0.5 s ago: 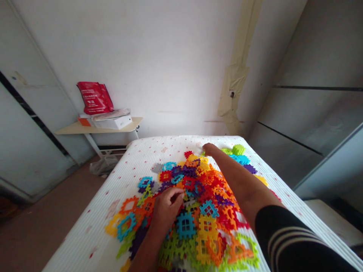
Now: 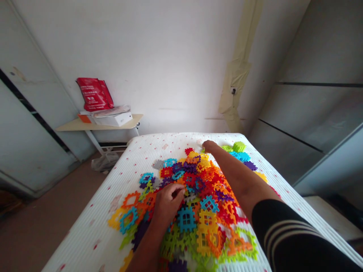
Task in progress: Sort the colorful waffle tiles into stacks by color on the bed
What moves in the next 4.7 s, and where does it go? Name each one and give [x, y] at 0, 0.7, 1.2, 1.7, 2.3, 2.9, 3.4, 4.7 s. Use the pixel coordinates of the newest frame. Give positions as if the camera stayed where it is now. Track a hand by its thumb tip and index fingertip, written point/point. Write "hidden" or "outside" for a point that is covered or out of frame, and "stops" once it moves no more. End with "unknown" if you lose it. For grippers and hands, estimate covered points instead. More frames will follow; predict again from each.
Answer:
lime green triangular waffle tile: hidden hidden hidden hidden outside [216, 269] [210, 222] [177, 180]
pile of colorful waffle tiles: [192, 202] [192, 202] [188, 206] [188, 201] [184, 196] stops
left hand: [182, 190]/[185, 189] [166, 177]/[169, 174] outside/[218, 247] [185, 262]/[193, 230] [188, 210]/[187, 193] outside/[214, 270] [206, 224]/[210, 215] [172, 181]/[166, 170]
right hand: [207, 153]/[203, 148] [221, 181]/[220, 183] [233, 206]/[227, 200] [231, 253]/[220, 227] [195, 196]/[195, 180] [228, 184]/[223, 183] [223, 182]/[220, 183] [192, 174]/[186, 170]

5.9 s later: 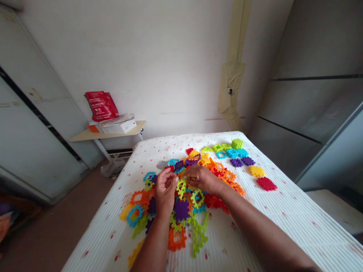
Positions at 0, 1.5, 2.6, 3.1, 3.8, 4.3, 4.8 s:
lime green triangular waffle tile: [181, 177] [206, 148] stops
lime green square frame tile: [197, 198] [197, 198] [195, 195] [188, 178] [180, 179] [179, 177] [177, 174]
left hand: [177, 177]/[170, 170] [174, 177]/[170, 173] [196, 194]/[194, 192] [184, 180]/[181, 180] [175, 177]/[172, 179] [173, 177]/[170, 175] [172, 177]/[169, 177]
right hand: [187, 181]/[181, 182] [211, 148]/[209, 146] [213, 147]/[210, 146] [210, 151]/[208, 149] [182, 181]/[177, 168] [187, 176]/[179, 164] [180, 182]/[178, 172]

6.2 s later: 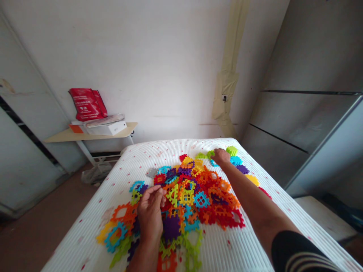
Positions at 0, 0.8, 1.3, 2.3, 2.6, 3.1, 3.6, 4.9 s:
lime green triangular waffle tile: [173, 194] [173, 192] [177, 189] [176, 186] [173, 188] [199, 153] [199, 155] [201, 155]
left hand: [162, 189]/[159, 186] [174, 195]/[171, 190] [176, 195]/[174, 182] [170, 190]/[160, 180] [168, 189]/[158, 180] [167, 189]/[158, 180] [167, 189]/[158, 180] [186, 205]/[186, 198]
right hand: [212, 156]/[215, 154] [207, 152]/[208, 149] [190, 179]/[184, 178] [180, 191]/[174, 183] [180, 189]/[174, 178] [201, 155]/[201, 150] [201, 158]/[200, 153] [189, 189]/[191, 181]

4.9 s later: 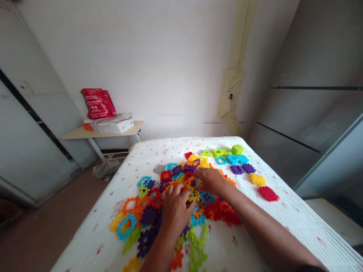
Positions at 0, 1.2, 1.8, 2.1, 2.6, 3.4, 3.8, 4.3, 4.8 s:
lime green square frame tile: [189, 206] [192, 191] [182, 184] [182, 186] [210, 151] [217, 151] [215, 151] stops
left hand: [192, 201]/[192, 194] [183, 190]/[184, 185] [177, 185]/[177, 186] [177, 185]/[177, 187] [175, 183]/[174, 182] [176, 184]/[176, 183] stops
right hand: [194, 185]/[196, 178] [196, 184]/[184, 184] [186, 191]/[181, 177] [183, 195]/[176, 180] [211, 158]/[206, 148] [221, 156]/[212, 148] stops

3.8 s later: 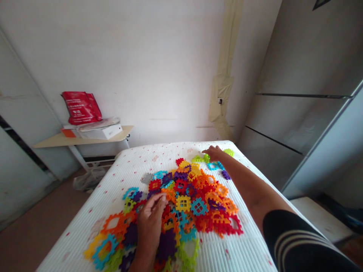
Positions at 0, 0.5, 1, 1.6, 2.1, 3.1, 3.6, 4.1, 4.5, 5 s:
left hand: [165, 197]/[165, 195] [166, 197]/[166, 195] [166, 197]/[165, 195] [166, 197]/[166, 196] [165, 197]/[165, 196] [164, 197]/[163, 195] [140, 195]/[140, 192] [163, 201]/[162, 186] [169, 203]/[169, 203] [169, 204]/[169, 210]
right hand: [211, 161]/[201, 153] [211, 163]/[201, 155] [211, 163]/[202, 155] [209, 164]/[202, 155] [207, 162]/[201, 152] [213, 170]/[211, 172] [213, 161]/[210, 157] [185, 184]/[176, 186] [187, 185]/[185, 189] [174, 196]/[171, 197]

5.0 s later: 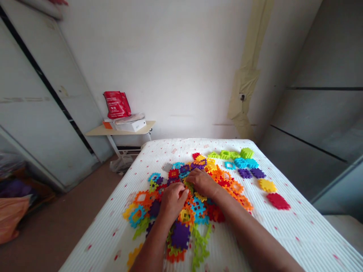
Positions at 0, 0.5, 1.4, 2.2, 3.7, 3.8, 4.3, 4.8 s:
lime green triangular waffle tile: [188, 184] [188, 181] [183, 186] [181, 177] [180, 175] [180, 175] [185, 177] [208, 150]
left hand: [185, 190]/[186, 195] [184, 189]/[185, 188] [177, 184]/[178, 182] [175, 182]/[173, 182] [171, 181]/[168, 181] [172, 181]/[169, 182] [178, 183]/[176, 183] [177, 181]/[174, 177]
right hand: [190, 184]/[188, 185] [194, 182]/[188, 178] [188, 184]/[182, 175] [188, 183]/[184, 171] [191, 181]/[189, 179] [191, 178]/[189, 175] [186, 181]/[183, 169] [209, 154]/[209, 148]

